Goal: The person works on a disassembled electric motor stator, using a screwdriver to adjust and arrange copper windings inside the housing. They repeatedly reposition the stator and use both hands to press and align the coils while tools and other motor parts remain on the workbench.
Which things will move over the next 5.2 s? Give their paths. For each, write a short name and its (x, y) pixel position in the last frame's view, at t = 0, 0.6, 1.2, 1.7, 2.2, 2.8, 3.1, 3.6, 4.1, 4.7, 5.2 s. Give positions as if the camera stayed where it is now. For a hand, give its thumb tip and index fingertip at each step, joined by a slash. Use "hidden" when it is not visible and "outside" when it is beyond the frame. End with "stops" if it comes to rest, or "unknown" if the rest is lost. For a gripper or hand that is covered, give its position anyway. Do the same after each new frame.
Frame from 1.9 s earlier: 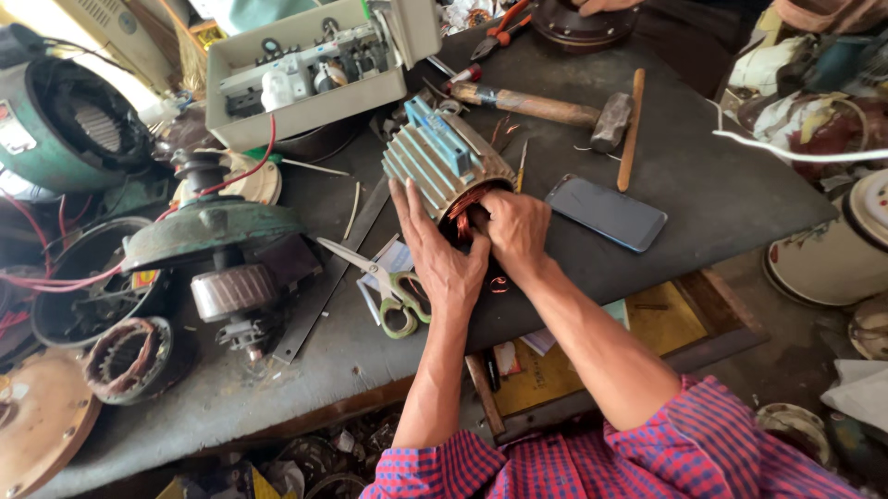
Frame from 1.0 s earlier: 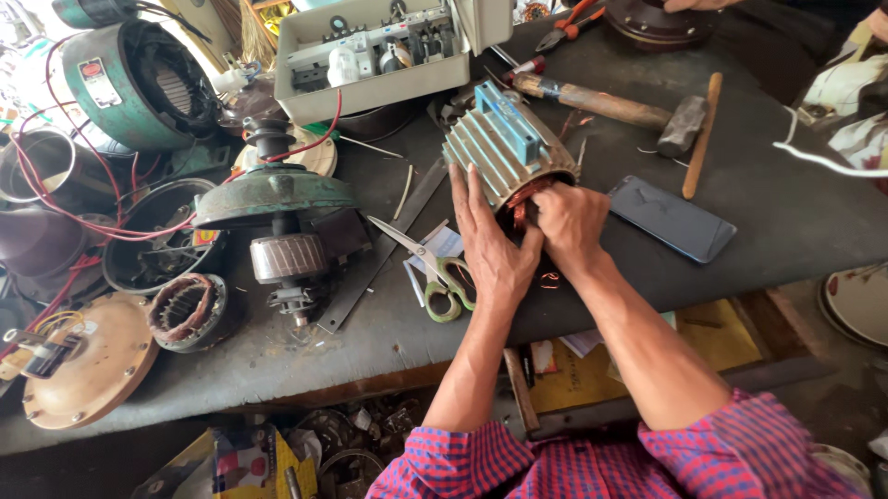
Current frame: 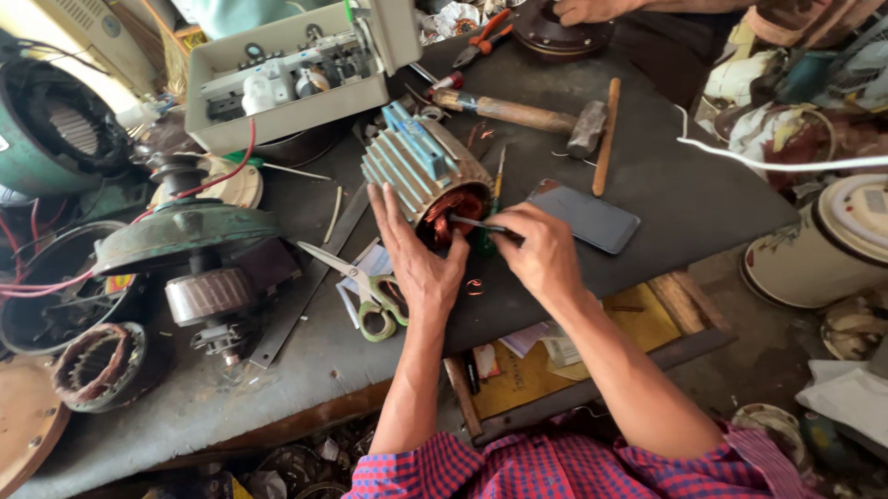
white insulation paper strip: (475, 223) (462, 220) hidden hidden hidden hidden (480, 218) (504, 233) (499, 239) (505, 264) (501, 270)
right hand: (496, 237)/(490, 218) (482, 229)/(477, 218) (479, 233)/(461, 224) (473, 234)/(460, 226) (471, 233)/(464, 229) (464, 234)/(466, 226) (491, 227)/(485, 208) (519, 222)/(515, 213) (513, 237)/(515, 227) (513, 266)/(506, 255) (496, 276)/(497, 261)

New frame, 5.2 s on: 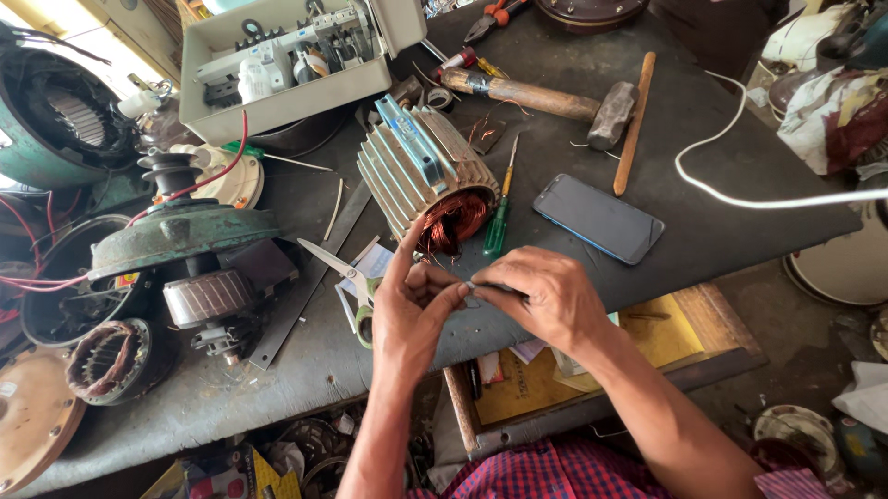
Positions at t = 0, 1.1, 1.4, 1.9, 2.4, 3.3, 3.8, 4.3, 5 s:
finned motor stator with copper windings: (427, 176) (441, 181) (445, 181) (444, 181) (445, 181) (447, 182) (449, 179) (443, 177) (441, 175)
white insulation paper strip: (486, 287) (471, 226) (473, 226) (468, 224) (468, 223) hidden hidden hidden hidden
left hand: (466, 285)/(422, 214) (443, 102)/(447, 76) (443, 101)/(447, 77) (441, 105)/(447, 82) (444, 104)/(450, 82) (448, 105)/(452, 83) (451, 103)/(453, 80) (449, 104)/(449, 82) (444, 105)/(446, 84)
right hand: (480, 293)/(481, 276) (456, 224)/(475, 216) (458, 225)/(479, 218) (456, 226)/(475, 215) (456, 226)/(473, 215) (467, 229)/(484, 227) (465, 223)/(481, 226) (463, 218)/(481, 223) (462, 220)/(467, 216)

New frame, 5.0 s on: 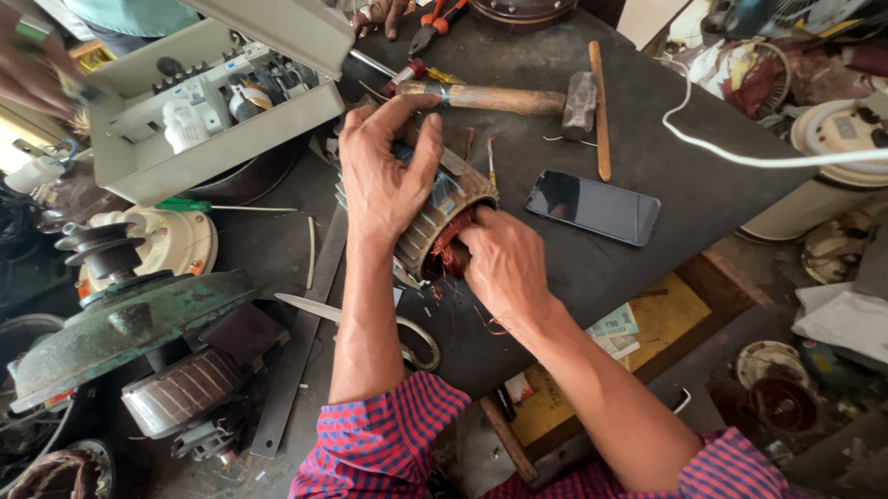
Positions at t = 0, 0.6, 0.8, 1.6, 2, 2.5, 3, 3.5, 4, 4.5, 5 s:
finned motor stator with copper windings: (427, 202) (419, 207) (421, 208) (410, 207) (412, 206) (416, 214) (413, 205) (411, 208) (399, 231) (380, 239) (373, 244)
left hand: (437, 125)/(433, 102) (437, 119)/(432, 96) (437, 124)/(434, 100) (436, 115)/(427, 90) (440, 120)/(431, 94) (426, 125)/(425, 97) (338, 137)/(365, 138) (339, 143)/(363, 129) (319, 220)/(331, 174) (327, 202)/(334, 194) (318, 198)/(328, 195)
right hand: (461, 247)/(466, 241) (461, 245)/(464, 243) (468, 246)/(464, 240) (462, 246)/(456, 235) (479, 251)/(471, 243) (476, 252)/(469, 242) (449, 292)/(459, 264) (449, 293)/(456, 261) (468, 303)/(486, 279) (466, 305)/(488, 286) (466, 298)/(478, 270)

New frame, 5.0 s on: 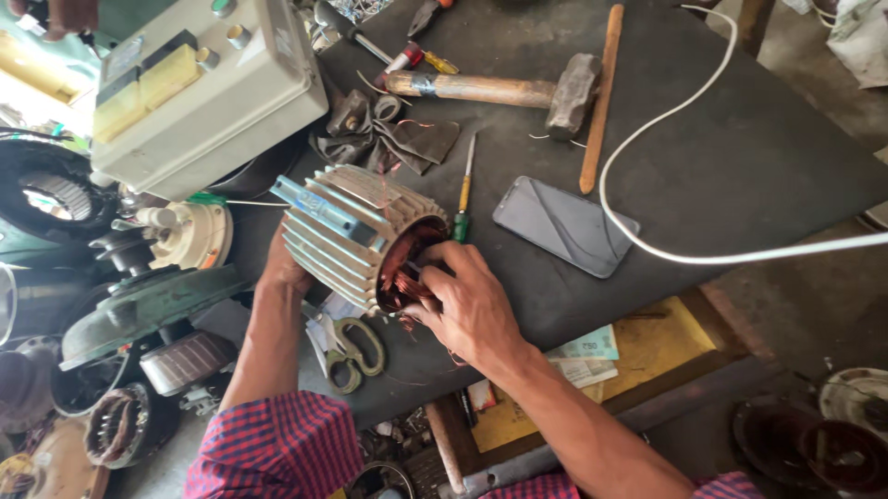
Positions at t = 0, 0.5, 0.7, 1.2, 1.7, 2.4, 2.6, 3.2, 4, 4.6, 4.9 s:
finned motor stator with copper windings: (364, 238) (376, 233) (382, 230) (380, 233) (377, 235) (373, 236) (369, 238) (372, 242) (374, 236) (366, 239) (360, 235)
left hand: (308, 196)/(322, 191) (325, 197)/(332, 185) (336, 205)/(330, 178) (338, 214)/(339, 193) (325, 216)/(323, 209) (326, 210)/(333, 194) (316, 207)/(325, 195) (309, 212)/(316, 205) (322, 206)/(329, 192) stops
right hand: (411, 312)/(423, 286) (419, 291)/(418, 264) (425, 283)/(427, 269) (426, 293)/(429, 273) (423, 307)/(435, 289) (422, 290)/(425, 270) (424, 303)/(428, 287) (424, 303)/(437, 286) (425, 290)/(423, 268) (427, 305)/(430, 279) (425, 299)/(428, 278)

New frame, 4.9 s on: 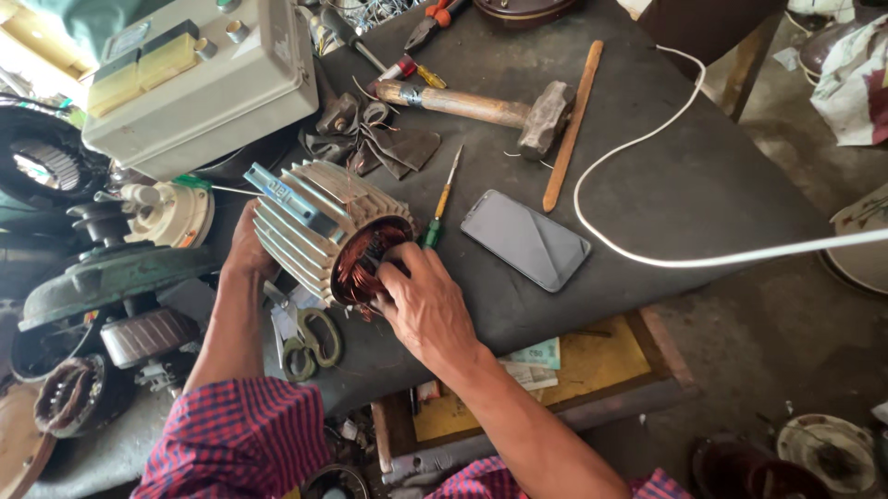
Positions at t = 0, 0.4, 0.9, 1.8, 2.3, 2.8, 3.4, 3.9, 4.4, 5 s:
finned motor stator with copper windings: (333, 233) (335, 229) (348, 227) (360, 220) (351, 221) (351, 221) (359, 221) (360, 220) (355, 221) (350, 223)
left hand: (294, 196)/(284, 185) (297, 192)/(289, 175) (303, 188)/(310, 172) (318, 196)/(320, 176) (313, 204)/(316, 193) (315, 201)/(315, 188) (318, 205)/(322, 185) (320, 210)/(325, 187) (315, 204)/(314, 167) (308, 206)/(309, 184)
right hand: (380, 298)/(384, 278) (384, 294)/(384, 275) (374, 272)/(380, 261) (386, 301)/(390, 283) (389, 298)/(406, 278) (394, 276)/(403, 251) (394, 276)/(400, 253) (391, 278)/(391, 252) (384, 276)/(386, 261) (386, 307)/(393, 267)

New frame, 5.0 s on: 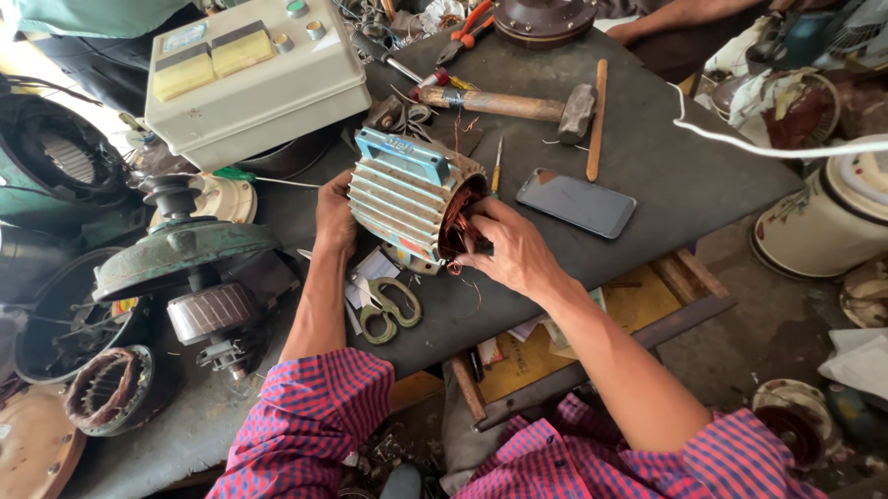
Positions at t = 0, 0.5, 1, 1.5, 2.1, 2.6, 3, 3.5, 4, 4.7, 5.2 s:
finned motor stator with copper windings: (416, 198) (417, 198) (419, 198) (421, 198) (417, 197) (404, 210) (391, 211) (403, 198) stops
left hand: (380, 182)/(381, 162) (387, 180)/(390, 170) (387, 182)/(390, 161) (383, 182)/(391, 166) (380, 182)/(382, 162) (372, 179)/(378, 172) (373, 182)/(386, 188) (399, 164)/(415, 169) (409, 162)/(423, 167) (407, 170)/(420, 173) (405, 160)/(417, 165)
right hand: (463, 264)/(472, 226) (460, 260)/(479, 243) (468, 234)/(471, 224) (470, 242)/(474, 222) (469, 240)/(475, 217) (470, 253)/(472, 228) (473, 268)/(470, 220) (467, 276)/(467, 222) (464, 278)/(464, 223) (461, 278)/(463, 221) (464, 268)/(464, 222)

